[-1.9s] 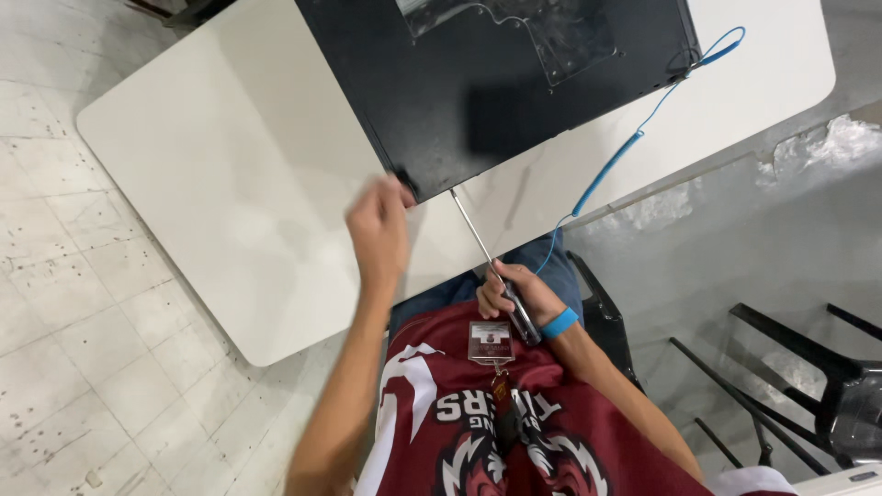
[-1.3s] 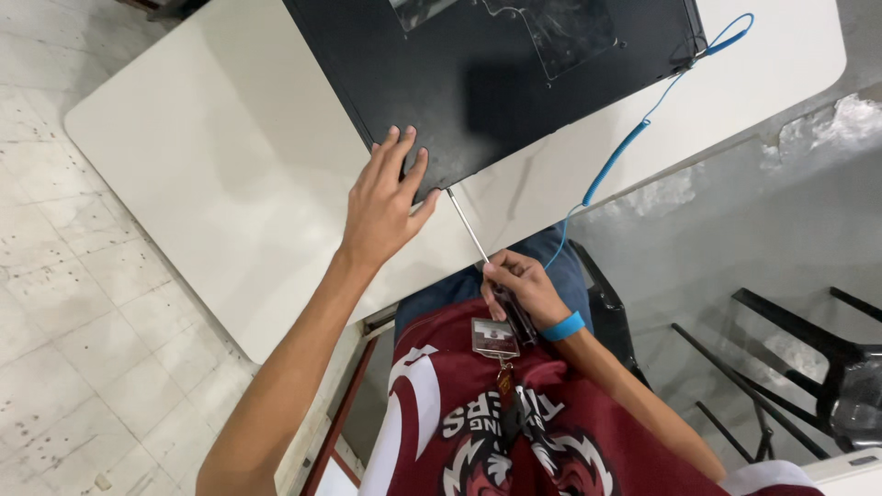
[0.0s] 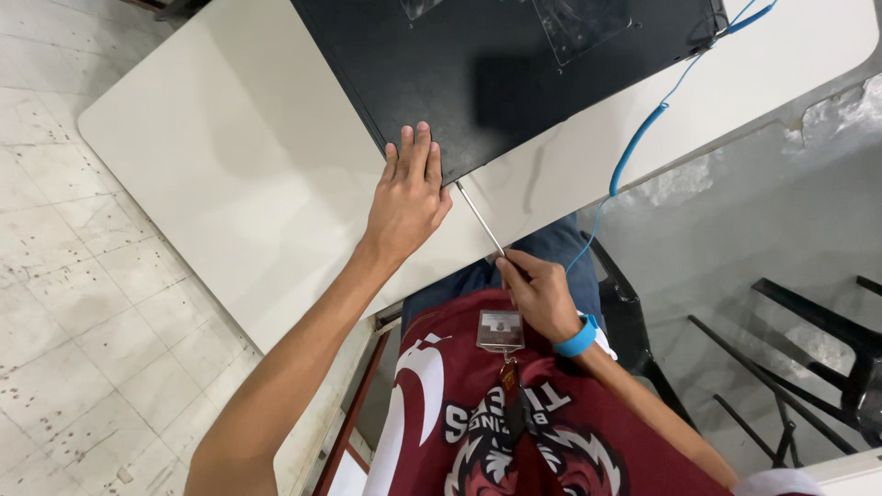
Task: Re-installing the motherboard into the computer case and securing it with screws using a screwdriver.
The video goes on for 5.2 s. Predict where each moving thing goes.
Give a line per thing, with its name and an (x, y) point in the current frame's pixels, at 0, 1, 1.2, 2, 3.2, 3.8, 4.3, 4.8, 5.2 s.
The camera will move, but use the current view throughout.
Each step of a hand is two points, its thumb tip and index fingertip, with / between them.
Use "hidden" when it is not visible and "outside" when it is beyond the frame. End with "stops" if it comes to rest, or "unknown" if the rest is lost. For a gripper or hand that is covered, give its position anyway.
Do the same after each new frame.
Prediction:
screwdriver with dark handle: (502, 254) (520, 267) (537, 263) (530, 199) stops
left hand: (443, 194)/(438, 156) (455, 190)/(438, 155) (451, 189)/(438, 156) (475, 185)/(467, 181) (395, 210)/(402, 197) (454, 220)/(449, 209) (398, 247)/(404, 228) (389, 214)/(396, 196) (385, 221)/(396, 212)
right hand: (502, 270)/(498, 265) (513, 254)/(504, 280) (523, 262)/(525, 278) (532, 203)/(529, 195) (485, 179)/(453, 140) (464, 174)/(422, 147) (476, 181)/(418, 149) (474, 175)/(426, 165) (675, 18)/outside

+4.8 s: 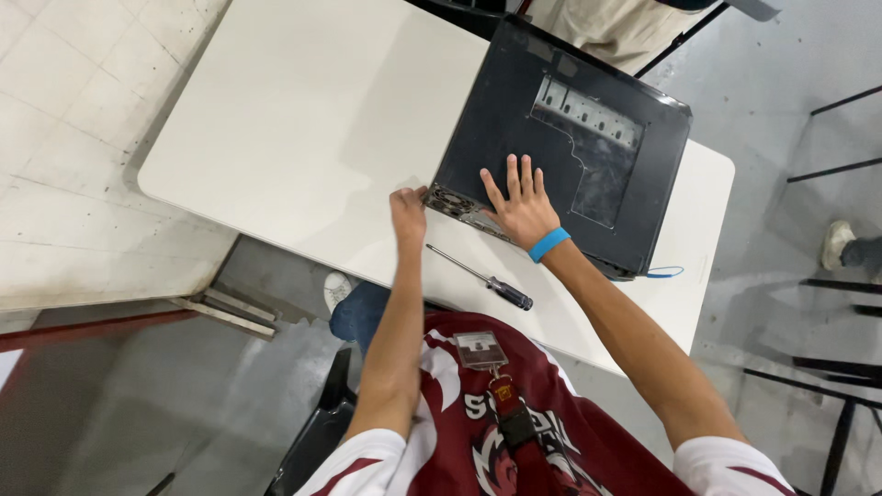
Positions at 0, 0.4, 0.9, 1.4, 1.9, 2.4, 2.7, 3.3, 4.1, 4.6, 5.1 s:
black computer case: (562, 149) (562, 149) (560, 158) (571, 170) (585, 165) (592, 160) (588, 158) (562, 153) (549, 163) (550, 144) (550, 144)
left hand: (404, 177)/(412, 181) (395, 179)/(403, 186) (413, 162)/(424, 169) (422, 143)/(423, 157) (439, 122)/(436, 136) (439, 120)/(436, 131) (439, 112)/(434, 124) (411, 127)/(410, 139) (396, 164)/(400, 174) (376, 252)/(374, 257) (559, 288)/(558, 283)
right hand: (477, 213)/(471, 168) (641, 233)/(657, 219) (614, 273)/(617, 258) (722, 249)/(685, 227) (719, 226)/(716, 216) (717, 216)/(717, 225) (706, 234)/(707, 254) (649, 255)/(666, 261) (600, 272)/(620, 256) (576, 320)/(631, 318) (557, 309)/(560, 312)

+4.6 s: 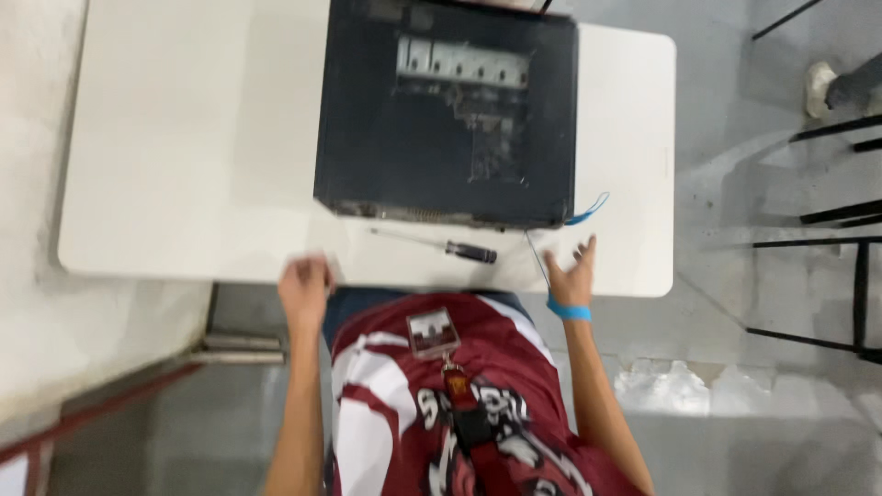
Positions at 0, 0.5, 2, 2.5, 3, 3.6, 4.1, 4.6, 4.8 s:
left hand: (318, 257)/(320, 262) (500, 235)/(498, 231) (508, 206)/(515, 200) (514, 191)/(529, 167) (511, 191)/(526, 175) (509, 217)/(510, 208) (500, 207)/(526, 181) (498, 207)/(524, 174) (498, 206)/(525, 174)
right hand: (543, 258)/(598, 239) (523, 253)/(529, 255) (510, 232)/(499, 237) (503, 211)/(497, 219) (503, 207)/(495, 220) (509, 214)/(499, 219) (510, 219)/(509, 216) stops

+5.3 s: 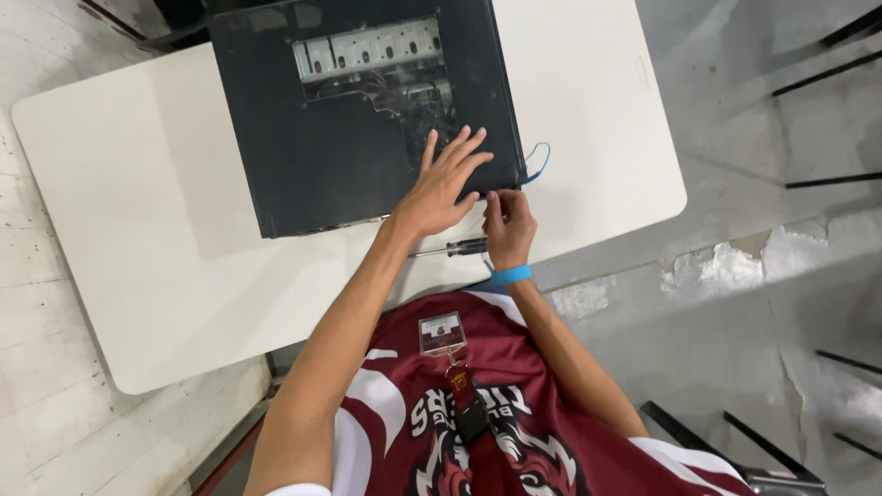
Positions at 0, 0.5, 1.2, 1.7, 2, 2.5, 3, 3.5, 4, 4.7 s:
small case screw: (489, 194) (488, 195) (487, 193) (488, 192) (464, 220) (425, 268) (304, 259) (317, 240) stops
left hand: (482, 200)/(500, 161) (483, 201)/(499, 165) (488, 204)/(503, 167) (487, 199)/(499, 168) (481, 224)/(494, 208) (429, 280)/(431, 276) (310, 266)/(308, 260) (313, 242)/(313, 235) stops
right hand: (499, 198)/(494, 205) (492, 199)/(484, 204) (492, 193)/(493, 205) (493, 195)/(495, 200) (487, 225)/(485, 231) (431, 273)/(431, 291) (328, 234)/(292, 200) (344, 241)/(301, 202) stops

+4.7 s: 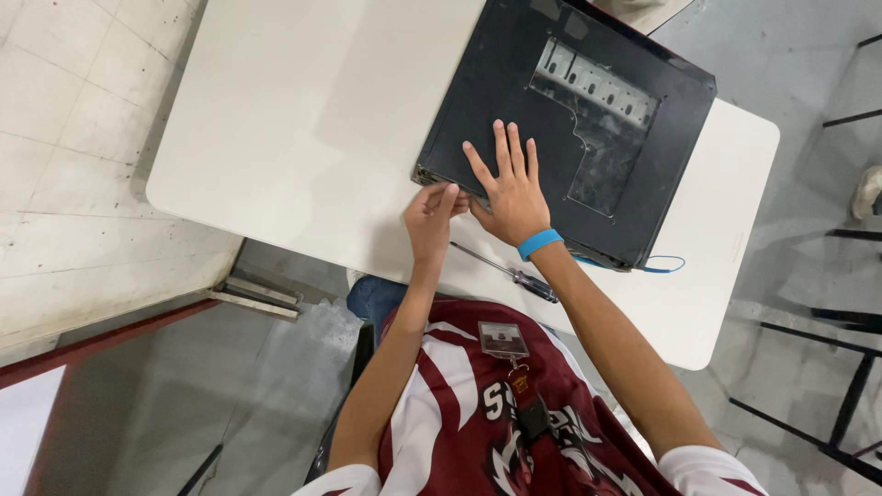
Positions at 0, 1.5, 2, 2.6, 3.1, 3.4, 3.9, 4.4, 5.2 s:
left hand: (458, 188)/(455, 186) (463, 186)/(468, 156) (456, 186)/(466, 159) (457, 186)/(466, 159) (458, 189)/(467, 158) (459, 191)/(467, 158) (457, 188)/(465, 163) stops
right hand: (469, 207)/(465, 151) (456, 187)/(462, 146) stops

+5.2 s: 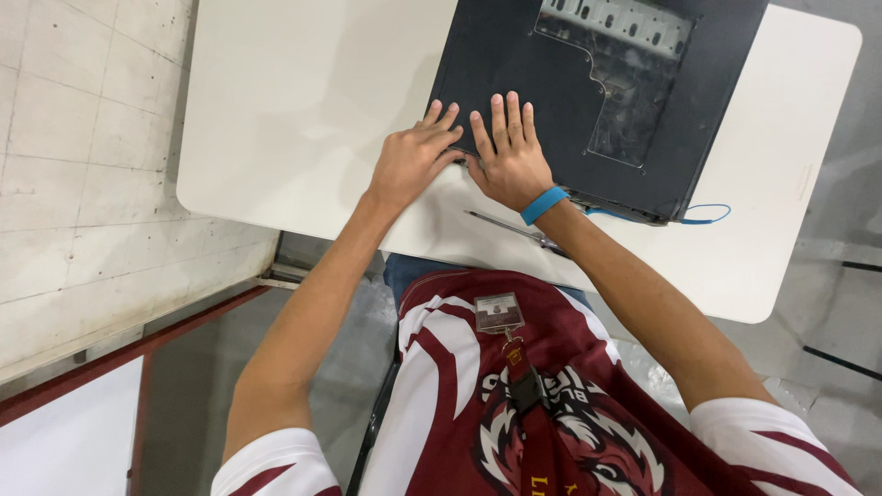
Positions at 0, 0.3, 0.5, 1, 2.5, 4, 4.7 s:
screwdriver with dark handle: (525, 234) (525, 234) (525, 234) (525, 234) (566, 256) (531, 263) (541, 265)
small case screw: (463, 158) (462, 159) (461, 160) (464, 159) (518, 172) (516, 169) (525, 167)
left hand: (468, 157)/(470, 135) (466, 159)/(473, 136) (464, 157)/(474, 135) (464, 155)/(473, 136) (517, 173)/(520, 154) (510, 174)/(516, 155) (515, 176)/(548, 111)
right hand: (464, 160)/(466, 113) (464, 159)/(465, 111) (464, 159)/(465, 112) (474, 170)/(474, 121) (580, 278)/(570, 286) (534, 281)/(515, 290) (539, 282)/(526, 306)

